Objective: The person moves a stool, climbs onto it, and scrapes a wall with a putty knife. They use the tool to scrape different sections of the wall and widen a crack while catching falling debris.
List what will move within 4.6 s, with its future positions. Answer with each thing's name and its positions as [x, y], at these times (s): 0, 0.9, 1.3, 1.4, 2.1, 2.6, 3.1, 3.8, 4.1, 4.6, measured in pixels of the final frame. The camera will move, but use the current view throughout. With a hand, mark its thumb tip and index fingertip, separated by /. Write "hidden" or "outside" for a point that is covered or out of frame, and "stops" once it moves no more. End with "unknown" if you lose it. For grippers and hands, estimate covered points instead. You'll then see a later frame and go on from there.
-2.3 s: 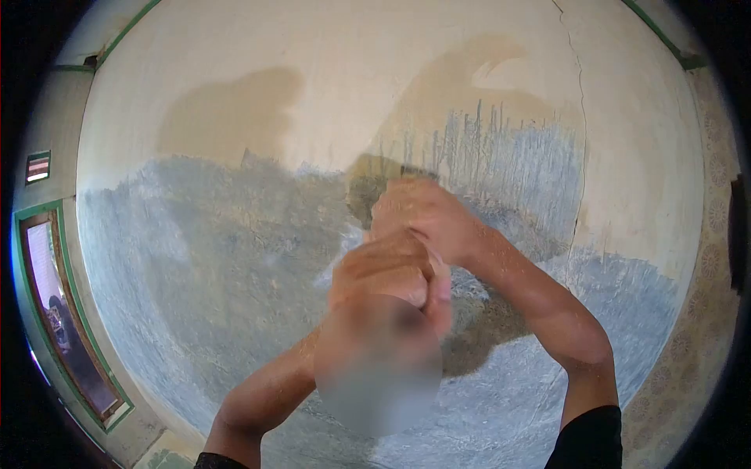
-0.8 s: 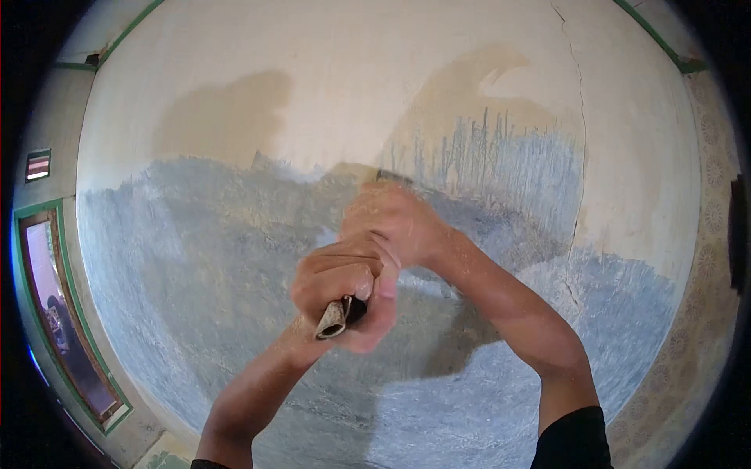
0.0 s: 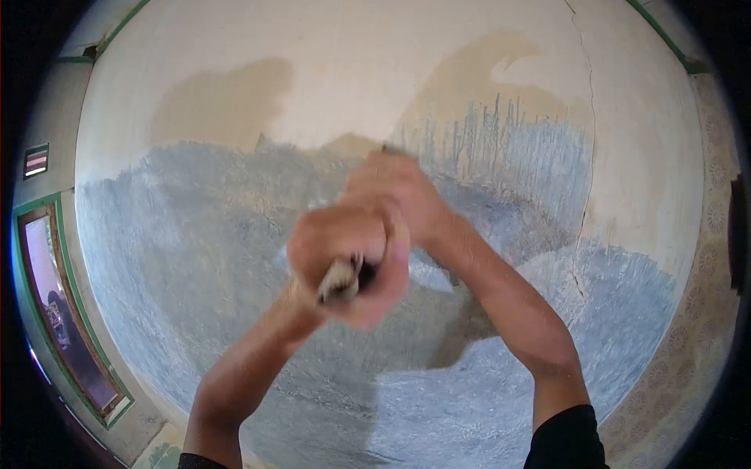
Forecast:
putty knife with black handle: [394, 152] [399, 168] [391, 138] [389, 139] [374, 165] [357, 152] [370, 139] [433, 133] [409, 239] [477, 136]
rolled piece of sandpaper: [338, 281] [331, 304] [301, 262] [313, 263] [319, 322] [305, 277] [283, 258] [359, 239] [394, 237] [403, 247]
left hand: [380, 232]/[353, 260] [383, 258]/[350, 282] [361, 230]/[331, 257] [362, 227]/[332, 254] [360, 255]/[334, 277] [345, 243]/[316, 260] [334, 229]/[307, 248] [414, 212]/[394, 237] [446, 211]/[431, 232] [477, 219]/[462, 239]
right hand: [353, 237]/[344, 215] [354, 231]/[348, 210] [342, 228]/[336, 204] [339, 223]/[334, 200] [333, 234]/[329, 216] [322, 228]/[315, 207] [321, 212]/[321, 194] [382, 218]/[377, 185] [406, 220]/[402, 187] [417, 215]/[411, 189]

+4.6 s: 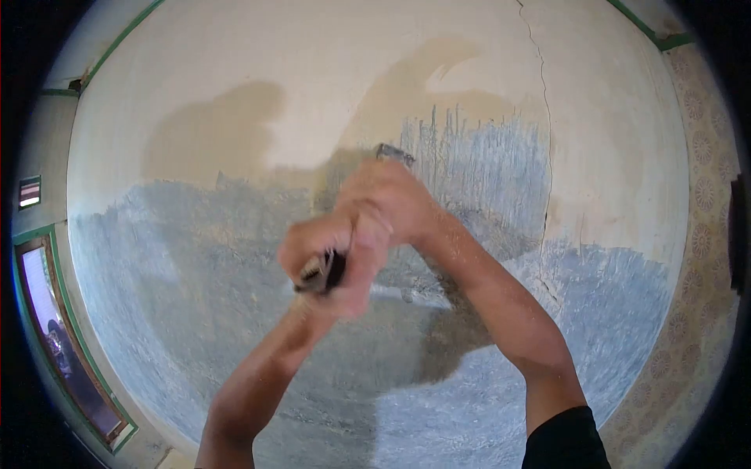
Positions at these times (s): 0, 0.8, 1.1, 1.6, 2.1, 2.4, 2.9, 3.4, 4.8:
putty knife with black handle: [394, 155] [393, 184] [400, 173] [407, 129] [383, 140] [381, 134] [362, 154] [358, 135] [350, 162]
rolled piece of sandpaper: [315, 272] [367, 326] [388, 306] [366, 242] [330, 264] [321, 267] [306, 272] [275, 233] [258, 283]
left hand: [389, 239]/[372, 261] [398, 262]/[375, 286] [423, 266]/[394, 284] [409, 216]/[385, 234] [378, 209]/[362, 237] [371, 200]/[347, 227] [351, 223]/[325, 251] [330, 204]/[304, 234] [307, 233]/[302, 272]
right hand: [350, 238]/[342, 214] [368, 267]/[359, 239] [377, 248]/[368, 224] [373, 210]/[364, 184] [345, 219]/[335, 192] [347, 213]/[337, 187] [329, 235]/[321, 209] [320, 225]/[313, 193] [310, 244]/[305, 218]

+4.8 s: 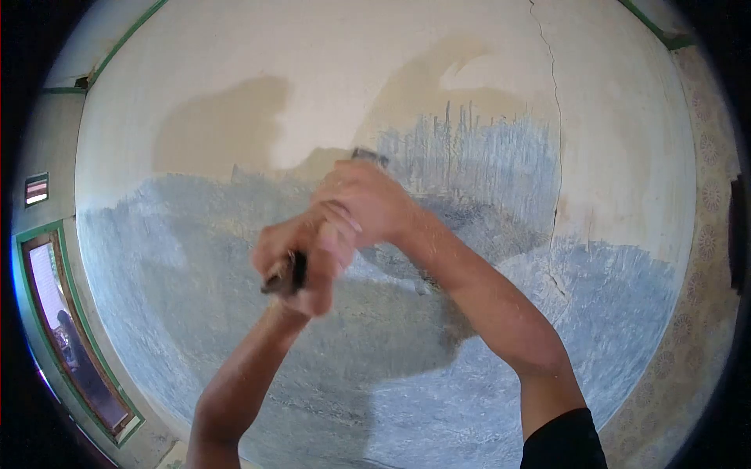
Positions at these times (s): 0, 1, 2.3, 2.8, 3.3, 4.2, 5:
putty knife with black handle: [368, 157] [363, 128] outside hidden hidden [481, 466] [589, 297]
rolled piece of sandpaper: [279, 274] [262, 225] hidden hidden hidden [462, 457] [607, 257]
left hand: [330, 225]/[323, 264] [308, 186]/[315, 211] outside unknown
right hand: [326, 237]/[322, 211] [319, 207]/[316, 183] [417, 468]/outside unknown

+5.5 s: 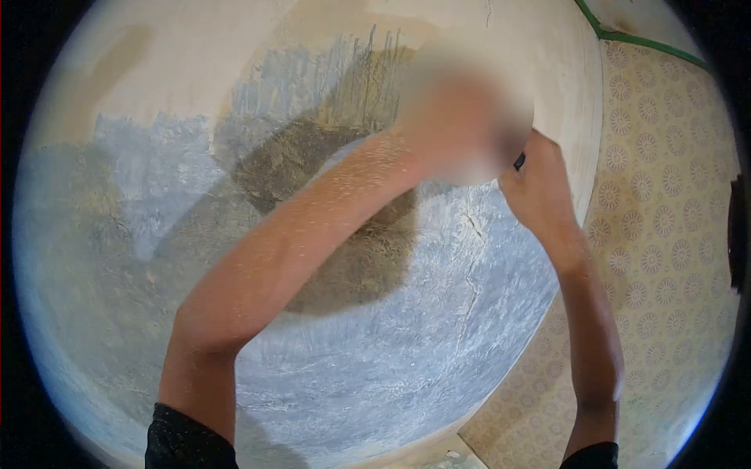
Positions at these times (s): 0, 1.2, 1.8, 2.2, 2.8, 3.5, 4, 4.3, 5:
putty knife with black handle: [516, 158] [503, 105] [495, 106] [490, 101] [497, 88] [489, 89] [483, 103] stops
rolled piece of sandpaper: hidden [487, 105] [478, 113] [476, 105] [476, 88] [469, 93] [463, 109] [457, 102] [465, 98]
left hand: [487, 125]/[503, 99] [454, 98]/[474, 85] [446, 107]/[478, 88] [444, 93]/[477, 74] [462, 81]/[481, 75] [446, 87]/[476, 69] [437, 95]/[469, 72] [442, 91]/[470, 72] [436, 95]/[468, 74]
right hand: [502, 144]/[502, 123] [505, 121]/[501, 98] [502, 125]/[500, 98] [494, 112]/[495, 87] [508, 106]/[506, 102] [503, 104]/[500, 87] [493, 114]/[489, 93] [499, 113]/[495, 99] [487, 109]/[487, 96]

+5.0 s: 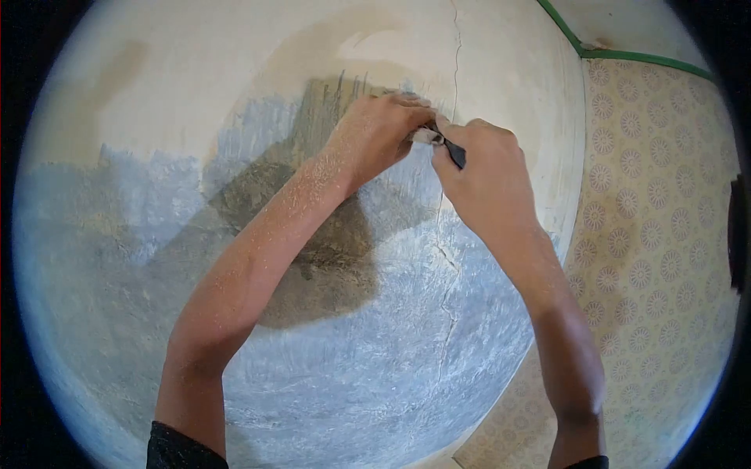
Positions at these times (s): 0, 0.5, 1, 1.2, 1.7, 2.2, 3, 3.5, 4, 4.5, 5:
putty knife with black handle: [441, 137] [437, 143] [434, 130] [421, 131] [420, 138] [411, 142] [404, 143] [398, 137] [382, 135] [365, 141] [349, 154]
rolled piece of sandpaper: [426, 137] [419, 144] [415, 126] [402, 124] [402, 132] [392, 140] [382, 144] [376, 134] [363, 131] [348, 149] [334, 152]
left hand: [398, 135]/[429, 113] [399, 143]/[429, 122] [398, 127]/[426, 111] [393, 122]/[420, 106] [388, 124]/[415, 109] [377, 126]/[405, 108] [364, 138]/[395, 118] [355, 137]/[387, 114] [346, 138]/[379, 114] [337, 136]/[371, 117] [322, 145]/[349, 129]
right hand: [440, 149]/[443, 135] [445, 156]/[449, 147] [437, 144]/[439, 133] [432, 142]/[435, 137] [429, 146]/[435, 141] [422, 147]/[423, 141] [410, 154]/[413, 147] [405, 159]/[410, 147] [394, 158]/[397, 133] [385, 158]/[386, 129] [360, 165]/[367, 146]

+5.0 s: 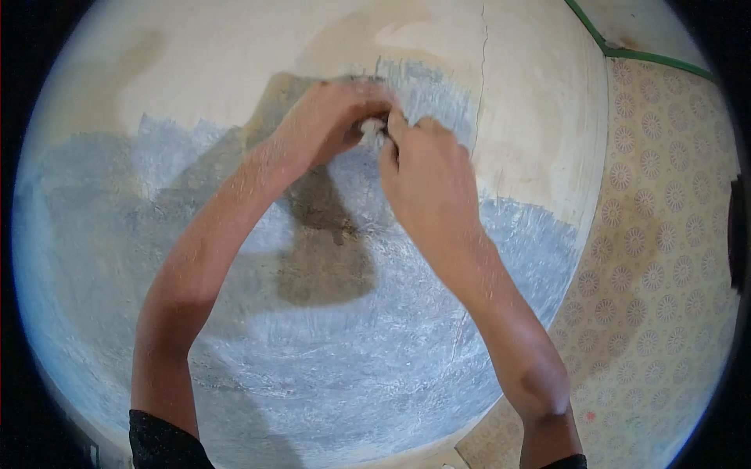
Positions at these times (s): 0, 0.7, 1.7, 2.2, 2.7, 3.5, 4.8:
putty knife with black handle: [386, 129] [379, 113] [365, 123] [414, 384] [428, 452] [375, 453] [381, 407]
rolled piece of sandpaper: [372, 127] [362, 109] [349, 113] [341, 410] [320, 440] [301, 464] [349, 437]
left hand: [361, 120]/[386, 107] [351, 115]/[384, 94] [339, 111]/[374, 96] [360, 411]/[379, 395] outside [313, 464]/[315, 463] [363, 438]/[361, 426]
right hand: [397, 138]/[403, 122] [392, 128]/[396, 110] [376, 140]/[382, 130] [416, 404]/[420, 386] [431, 463]/[435, 449] [381, 464]/[380, 454] [388, 430]/[389, 407]

